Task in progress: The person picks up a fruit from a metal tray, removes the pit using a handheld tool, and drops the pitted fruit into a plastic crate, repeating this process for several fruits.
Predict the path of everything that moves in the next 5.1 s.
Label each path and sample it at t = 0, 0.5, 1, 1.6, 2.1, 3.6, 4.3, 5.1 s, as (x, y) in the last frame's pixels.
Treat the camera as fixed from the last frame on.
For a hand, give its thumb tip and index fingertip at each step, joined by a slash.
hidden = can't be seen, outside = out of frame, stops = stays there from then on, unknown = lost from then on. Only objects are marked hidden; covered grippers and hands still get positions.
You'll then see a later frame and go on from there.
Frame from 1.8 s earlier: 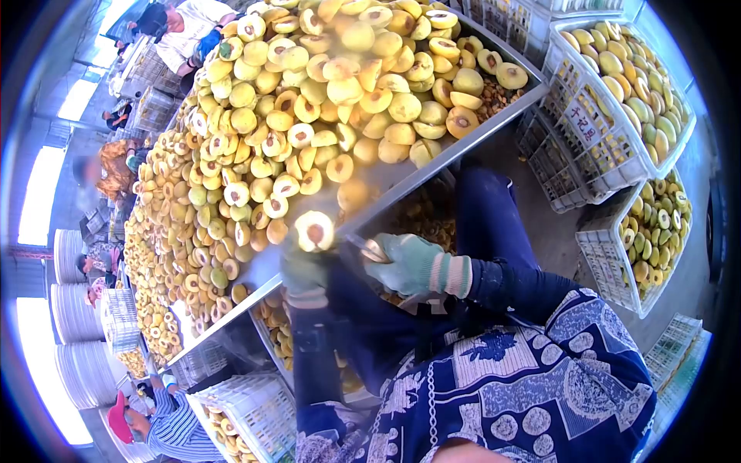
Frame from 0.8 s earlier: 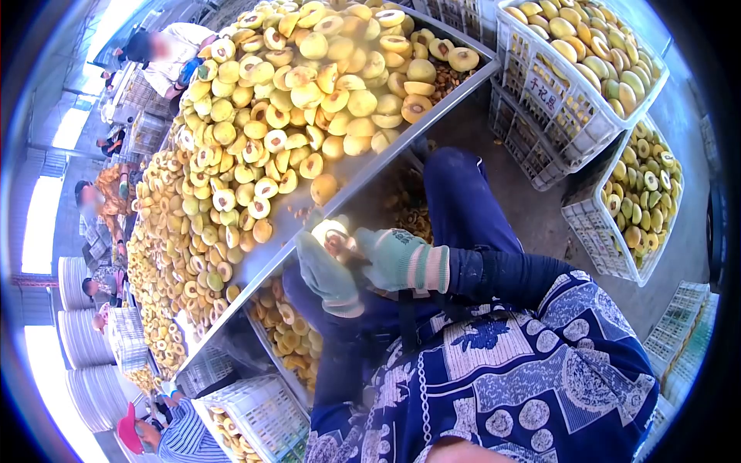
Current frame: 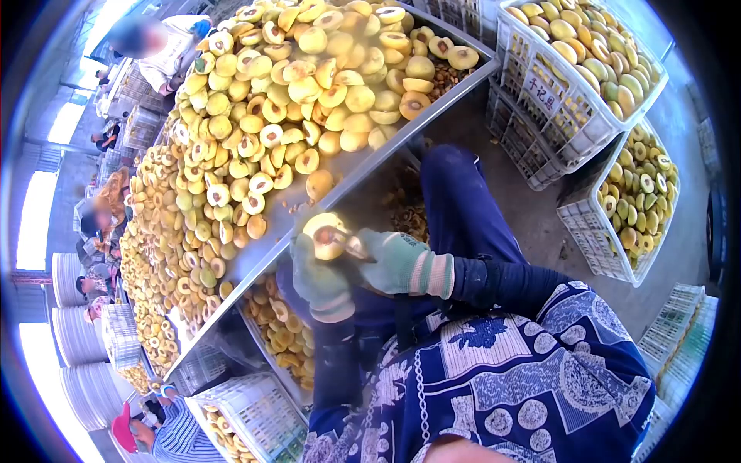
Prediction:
metal pitting tool: (352, 245) (351, 248) (349, 254) (354, 261) (354, 264) (349, 225) (341, 243) (368, 254)
yellow peach half: (325, 236) (334, 245) (335, 245) (337, 251) (341, 250) hidden hidden hidden
yellow peach half: (257, 227) (257, 227) (257, 227) (257, 227) (257, 227) (254, 221) (323, 235) (351, 250)
left hand: (299, 234)/(307, 210) (299, 244)/(319, 215) (305, 238)/(318, 219) (313, 240)/(321, 221) (316, 236)/(328, 220) (264, 218)/(244, 215) (294, 237)/(315, 213) (325, 228)/(356, 223)
right hand: (352, 260)/(358, 245) (356, 265)/(355, 243) (354, 270)/(352, 251) (365, 282)/(363, 285) (367, 285)/(370, 288) (345, 246)/(354, 253) (342, 259)/(343, 241) (369, 270)/(365, 260)

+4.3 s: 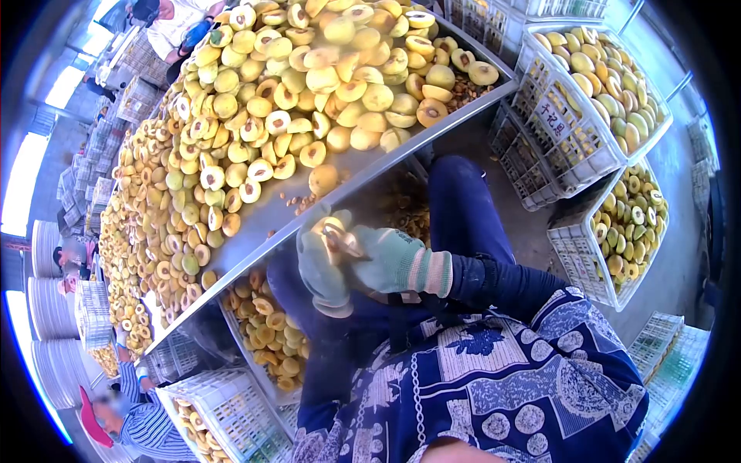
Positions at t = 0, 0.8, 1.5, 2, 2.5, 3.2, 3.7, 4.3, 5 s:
metal pitting tool: (347, 243) (375, 257) (376, 276) (356, 275) (369, 250) (352, 224) (361, 245) (369, 243) (375, 232)
yellow peach half: (330, 233) (358, 251) (364, 269) (311, 274) hidden hidden hidden hidden hidden
orange-yellow peach half: (323, 179) (323, 179) (323, 179) (323, 179) (323, 179) (325, 218) (341, 231) (355, 239) (352, 227)
left hand: (302, 232)/(323, 208) (333, 225)/(365, 224) (343, 241)/(365, 233) (303, 269)/(291, 248) (310, 189)/(295, 185) (282, 203)/(317, 186) (317, 227)/(322, 210) (336, 222)/(346, 210) (330, 221)/(346, 196)
right hand: (348, 259)/(349, 241) (375, 273)/(370, 263) (387, 298)/(396, 296) (362, 296)/(368, 312) (369, 271)/(375, 279) (352, 241)/(356, 224) (364, 263)/(362, 245) (391, 260)/(378, 239) (385, 249)/(381, 236)

